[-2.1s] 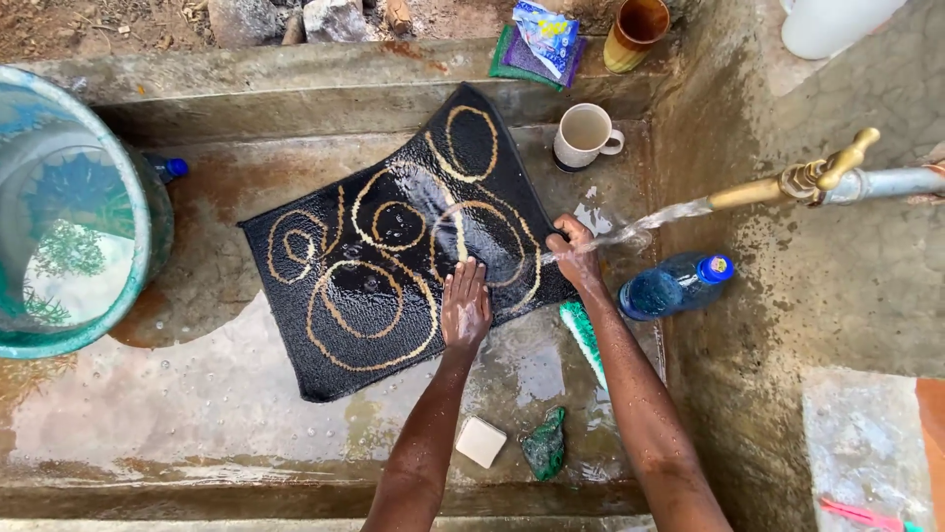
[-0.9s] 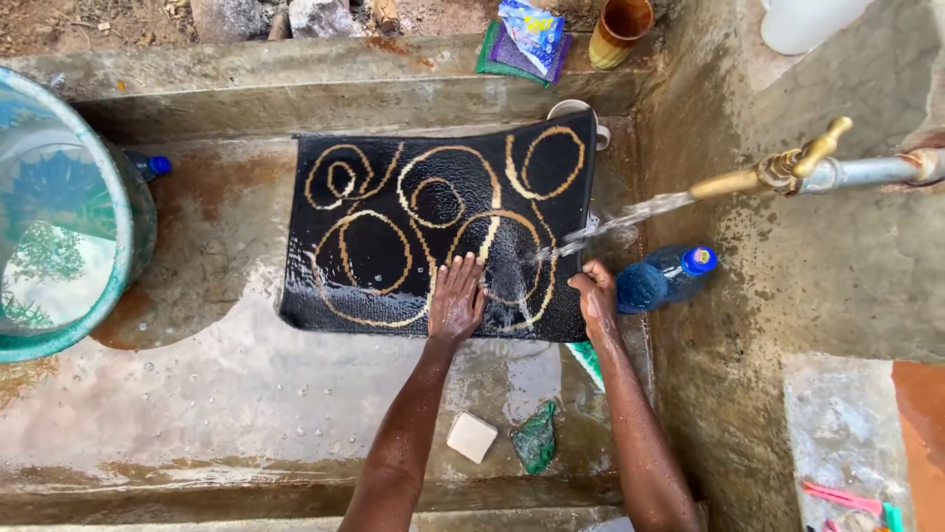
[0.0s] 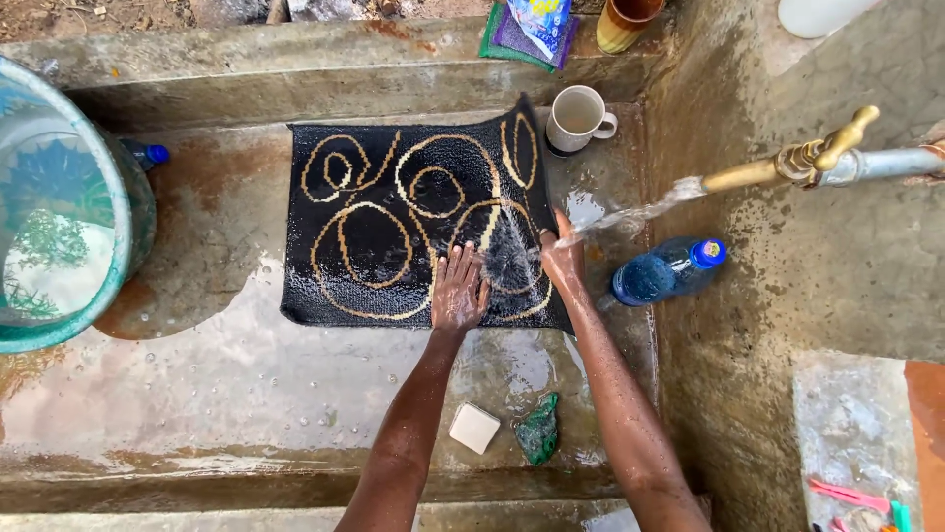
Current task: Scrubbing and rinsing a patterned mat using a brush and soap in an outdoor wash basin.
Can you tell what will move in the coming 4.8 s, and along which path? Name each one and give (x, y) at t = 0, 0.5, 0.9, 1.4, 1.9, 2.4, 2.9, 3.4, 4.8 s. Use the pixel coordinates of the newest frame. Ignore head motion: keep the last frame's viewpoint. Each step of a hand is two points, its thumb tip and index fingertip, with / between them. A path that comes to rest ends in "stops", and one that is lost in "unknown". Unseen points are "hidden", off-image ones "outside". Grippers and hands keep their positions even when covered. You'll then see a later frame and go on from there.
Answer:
black mat with gold swirls: (421, 222) (428, 220) (434, 228) (428, 237) (438, 240) (443, 250) stops
left hand: (486, 280)/(479, 248) (486, 279)/(479, 248) (493, 288)/(481, 253) (494, 297)/(481, 262) (491, 298)/(478, 265) (487, 280)/(479, 249) (480, 278)/(479, 249) (536, 281)/(533, 251) (445, 293)/(427, 265)
right hand: (547, 234)/(551, 204) (551, 248)/(552, 236) (552, 253)/(551, 242) (541, 249)/(545, 240) (548, 241)/(580, 206) (525, 231)/(542, 202) (512, 255)/(534, 224) (544, 250)/(539, 234) (570, 318)/(575, 298)

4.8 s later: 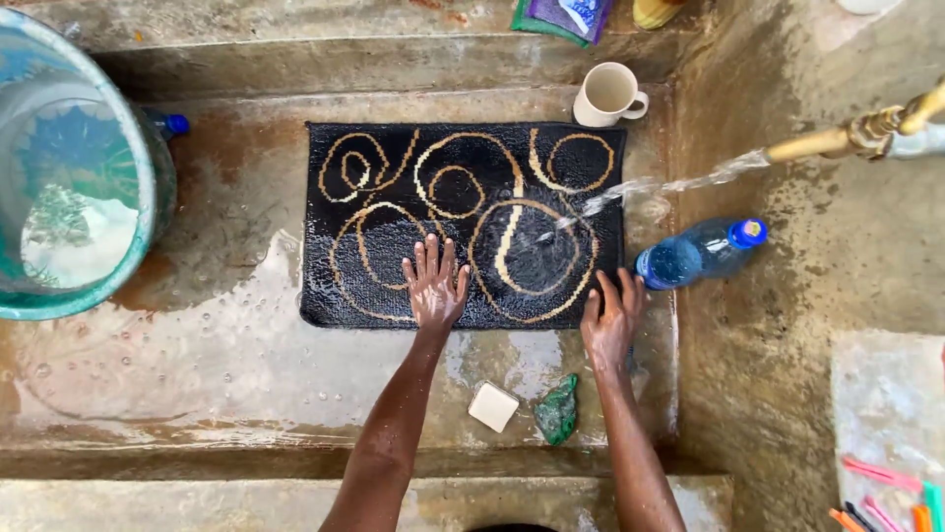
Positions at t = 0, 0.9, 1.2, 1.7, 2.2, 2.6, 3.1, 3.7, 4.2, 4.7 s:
scrub brush with green bristles: (629, 337) (627, 307) (584, 258) (574, 220) (549, 238) (423, 319) (508, 272) (518, 285) stops
left hand: (466, 267)/(449, 238) (462, 267)/(446, 238) (462, 266)/(444, 236) (373, 266)/(358, 245) (354, 266)/(343, 246) (336, 269)/(341, 248) (346, 275)/(347, 254) (396, 274)/(396, 258) (434, 270)/(430, 261) (426, 268)/(425, 265)
right hand: (592, 292)/(598, 273) (598, 327)/(651, 271) (559, 258)/(607, 215) (558, 220)/(586, 177) (534, 247)/(550, 200) (418, 329)/(409, 281) (496, 260)/(523, 238) (501, 285)/(526, 253) stops

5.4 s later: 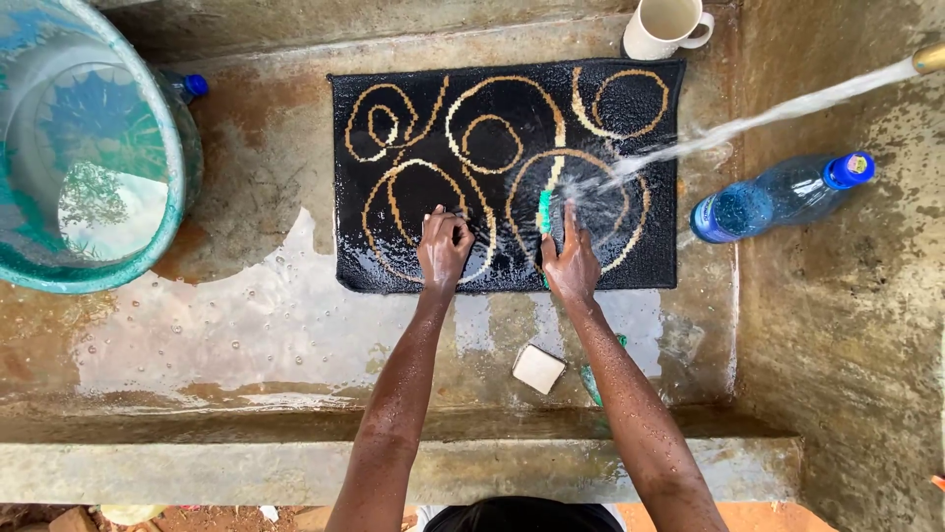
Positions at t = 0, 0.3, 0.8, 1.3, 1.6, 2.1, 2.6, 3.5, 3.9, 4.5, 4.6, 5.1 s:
scrub brush with green bristles: (555, 235) (557, 235) (556, 231) (549, 228) (551, 222) (548, 227) (544, 225) (547, 221) (549, 223) (571, 237) (609, 224) (529, 247)
left hand: (460, 226)/(459, 223) (455, 234)/(453, 231) (418, 253)/(417, 248) (339, 297)/(315, 274) (358, 305)/(335, 289) (416, 249)/(407, 231) (454, 175)/(451, 164) (427, 187)/(429, 190) (340, 254)/(341, 250) (345, 277)/(334, 273) (344, 276)/(322, 270) (350, 290)/(343, 281)
right hand: (547, 237)/(574, 200) (548, 237)/(575, 198) (547, 233)/(575, 195) (540, 228)/(567, 193) (539, 224)/(569, 191) (538, 229)/(566, 193) (535, 229)/(564, 194) (540, 224)/(568, 186) (539, 225)/(567, 188) (562, 227)/(591, 189) (593, 219)/(622, 181) (528, 264)/(541, 220)

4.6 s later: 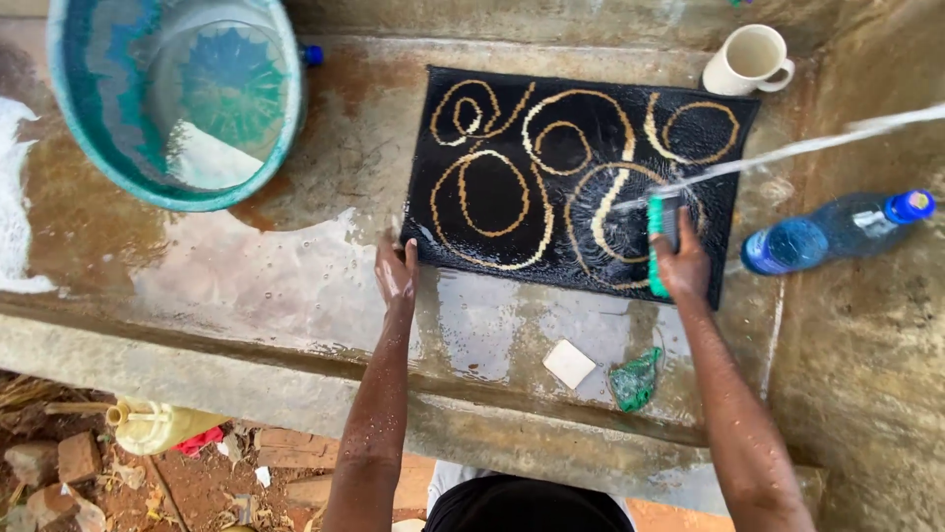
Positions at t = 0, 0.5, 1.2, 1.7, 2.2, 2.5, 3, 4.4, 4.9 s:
scrub brush with green bristles: (664, 244) (583, 250) (624, 238) (617, 242) (533, 259) (505, 277) (604, 241) (460, 245) (587, 252)
left hand: (410, 240)/(390, 231) (409, 256)/(405, 246) (447, 264)/(410, 224) (408, 250)/(407, 229) (411, 241)/(404, 223) (408, 242)/(404, 220) (409, 242)/(401, 214) (392, 243)/(393, 221) (389, 240)/(390, 225)
right hand: (650, 236)/(684, 207) (578, 267)/(601, 227) (608, 255)/(615, 206) (613, 256)/(620, 219) (542, 273)/(534, 234) (518, 290)/(508, 256) (600, 261)/(613, 208) (467, 260)/(458, 220) (580, 271)/(596, 227)

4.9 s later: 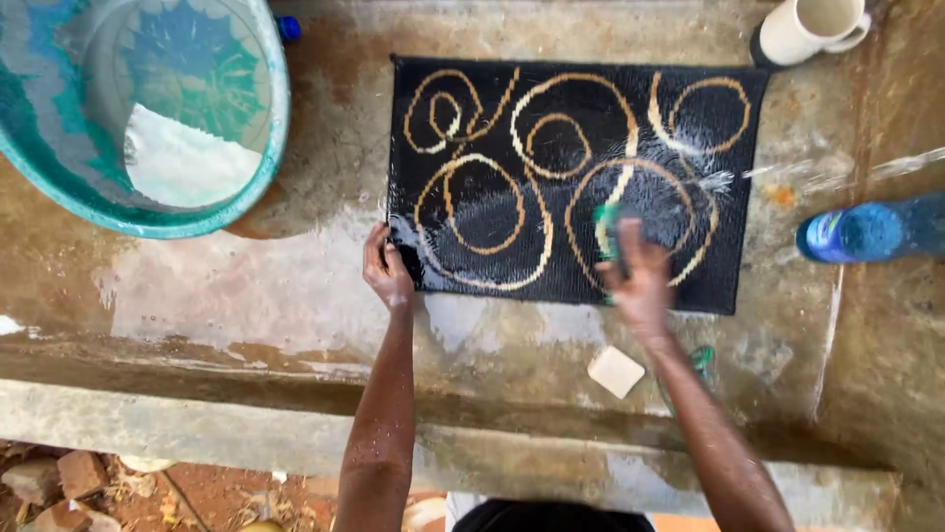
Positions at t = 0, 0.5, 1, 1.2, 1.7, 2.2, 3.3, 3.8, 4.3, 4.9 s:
scrub brush with green bristles: (614, 248) (671, 220) (407, 266) (418, 294) (441, 255) (426, 280) (708, 271) (660, 200) (759, 215) (729, 183)
left hand: (389, 248)/(389, 229) (378, 252)/(377, 226) (366, 251)/(370, 229) (362, 242)/(366, 226) (405, 289)/(396, 241) (402, 295)/(387, 233) (544, 300)/(542, 231) (572, 273)/(564, 223) (570, 255)/(572, 214) (598, 250)/(603, 203)
right hand: (606, 269)/(624, 221) (644, 235)/(679, 191) (413, 289)/(410, 237) (422, 310)/(417, 256) (444, 277)/(428, 234) (444, 302)/(433, 256) (683, 271)/(738, 235) (637, 219)/(665, 169) (722, 219)/(775, 184) (688, 193)/(746, 151)

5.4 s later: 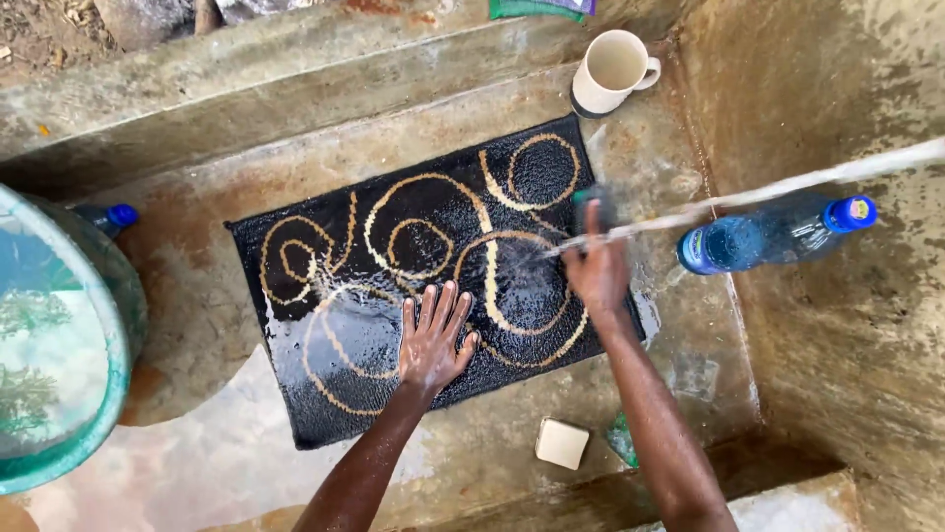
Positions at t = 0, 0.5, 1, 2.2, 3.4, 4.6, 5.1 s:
scrub brush with green bristles: (592, 229) (469, 239) (470, 198) (422, 295) (412, 313) (318, 400) (417, 333)
left hand: (472, 338)/(465, 293) (467, 341)/(459, 301) (468, 341)/(461, 297) (387, 382)/(366, 343) (302, 383)/(265, 356) (255, 401)/(234, 370) (275, 399)/(262, 368)
right hand: (563, 253)/(584, 203) (468, 268)/(456, 219) (467, 223)/(463, 176) (422, 324)/(413, 271) (411, 342)/(410, 289) (339, 419)/(315, 365) (418, 361)/(405, 309)

